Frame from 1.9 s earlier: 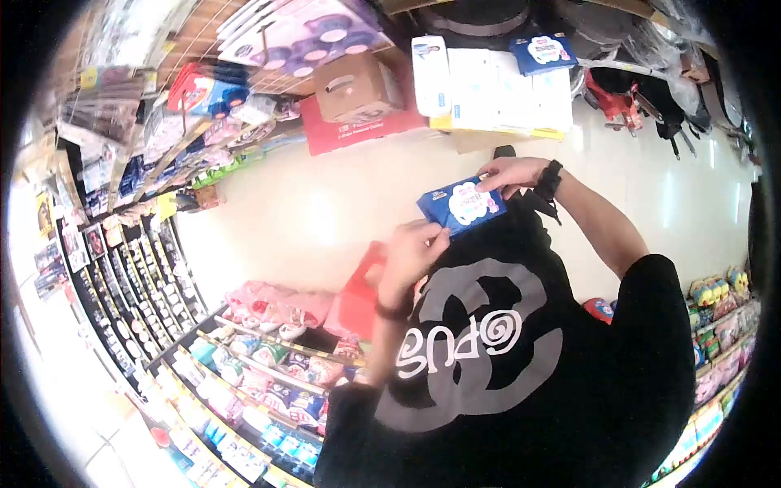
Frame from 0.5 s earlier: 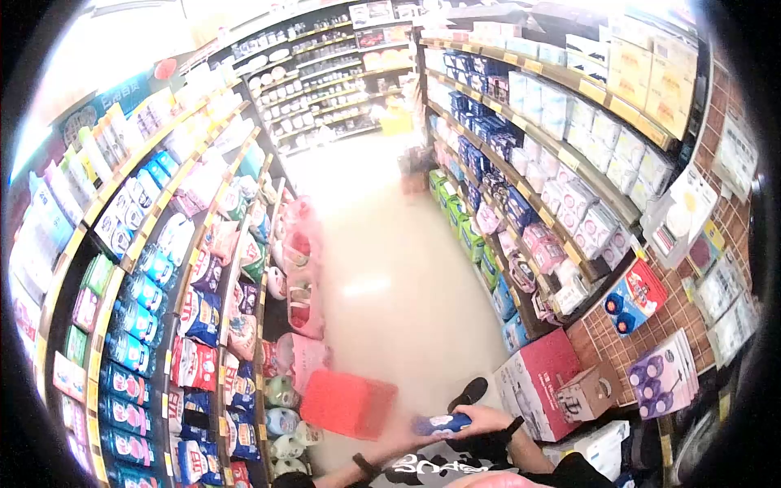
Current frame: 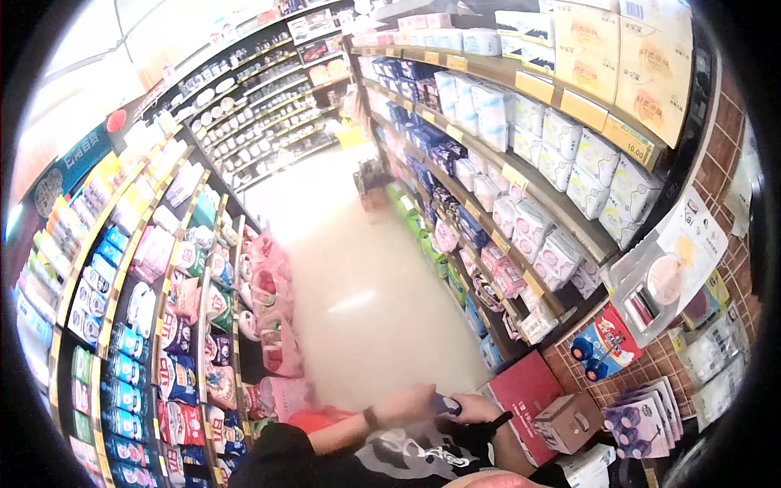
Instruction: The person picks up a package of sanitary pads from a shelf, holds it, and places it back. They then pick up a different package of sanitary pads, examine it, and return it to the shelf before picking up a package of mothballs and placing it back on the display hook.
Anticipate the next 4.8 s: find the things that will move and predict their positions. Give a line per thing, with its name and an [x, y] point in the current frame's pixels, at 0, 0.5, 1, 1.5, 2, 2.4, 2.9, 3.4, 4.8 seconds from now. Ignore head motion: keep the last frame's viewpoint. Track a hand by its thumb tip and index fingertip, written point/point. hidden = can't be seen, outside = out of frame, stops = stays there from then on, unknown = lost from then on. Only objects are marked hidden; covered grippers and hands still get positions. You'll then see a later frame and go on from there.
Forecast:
dark blue sanitary pad package with white cloud label: [444, 405] [459, 368] [417, 326] [342, 278] [339, 239] [341, 192] [356, 173] [345, 153] [378, 131]
left hand: [436, 410]/[428, 397] [452, 370]/[449, 352] [396, 333]/[403, 300] [327, 296]/[322, 276] [324, 257]/[321, 239] [329, 214]/[324, 202] [340, 184]/[341, 179] [329, 165]/[335, 159] [367, 132]/[375, 133]
right hand: [442, 417]/[451, 405] [464, 385]/[466, 368] [429, 325]/[436, 320] [349, 269]/[349, 267] [344, 227]/[347, 226] [353, 178]/[353, 174] [364, 168]/[373, 166] [349, 151]/[360, 143] [379, 129]/[384, 130]

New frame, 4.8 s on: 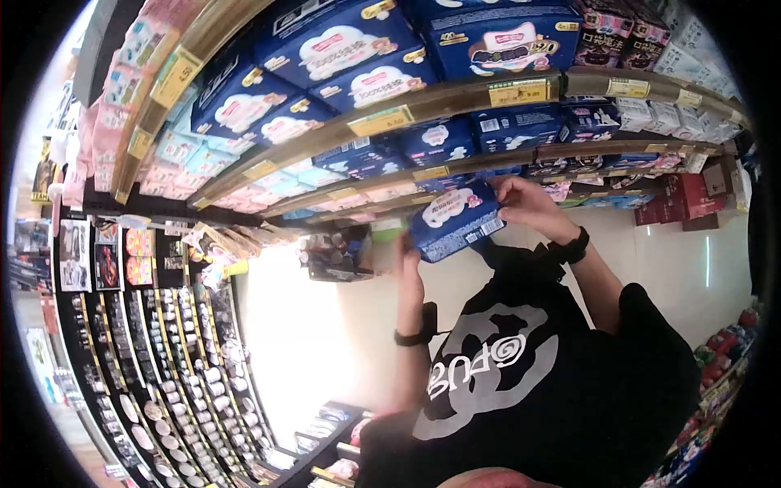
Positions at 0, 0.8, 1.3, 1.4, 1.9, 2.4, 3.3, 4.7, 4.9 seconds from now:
dark blue sanitary pad package with white cloud label: [454, 218] [438, 140] [429, 125] stops
left hand: [414, 249]/[404, 228] [415, 155]/[388, 145] [394, 179]/[369, 164] [388, 179]/[360, 164] [385, 177]/[350, 154] [358, 190]/[337, 176] [395, 289]/[391, 271] [542, 470]/[572, 454] [565, 480]/[584, 471]
right hand: [499, 215]/[504, 203] [468, 133]/[474, 128] [454, 170]/[467, 167] [443, 183]/[449, 176] [418, 168]/[409, 149] [418, 175]/[417, 170] [419, 302]/[421, 282] [530, 449]/[528, 438] [558, 461]/[552, 452]

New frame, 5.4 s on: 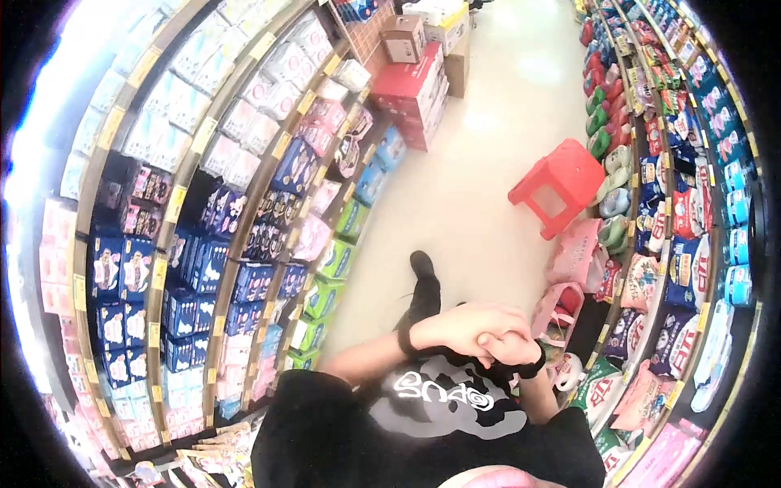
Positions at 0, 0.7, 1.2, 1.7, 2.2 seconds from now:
left hand: [495, 357]/[528, 337] [433, 194]/[460, 165] [450, 135]/[468, 127] [527, 68]/[533, 67] [546, 61]/[550, 66]
right hand: [478, 333]/[469, 331] [423, 193]/[425, 197] [443, 125]/[438, 125] [511, 41]/[510, 45] [547, 44]/[533, 46]

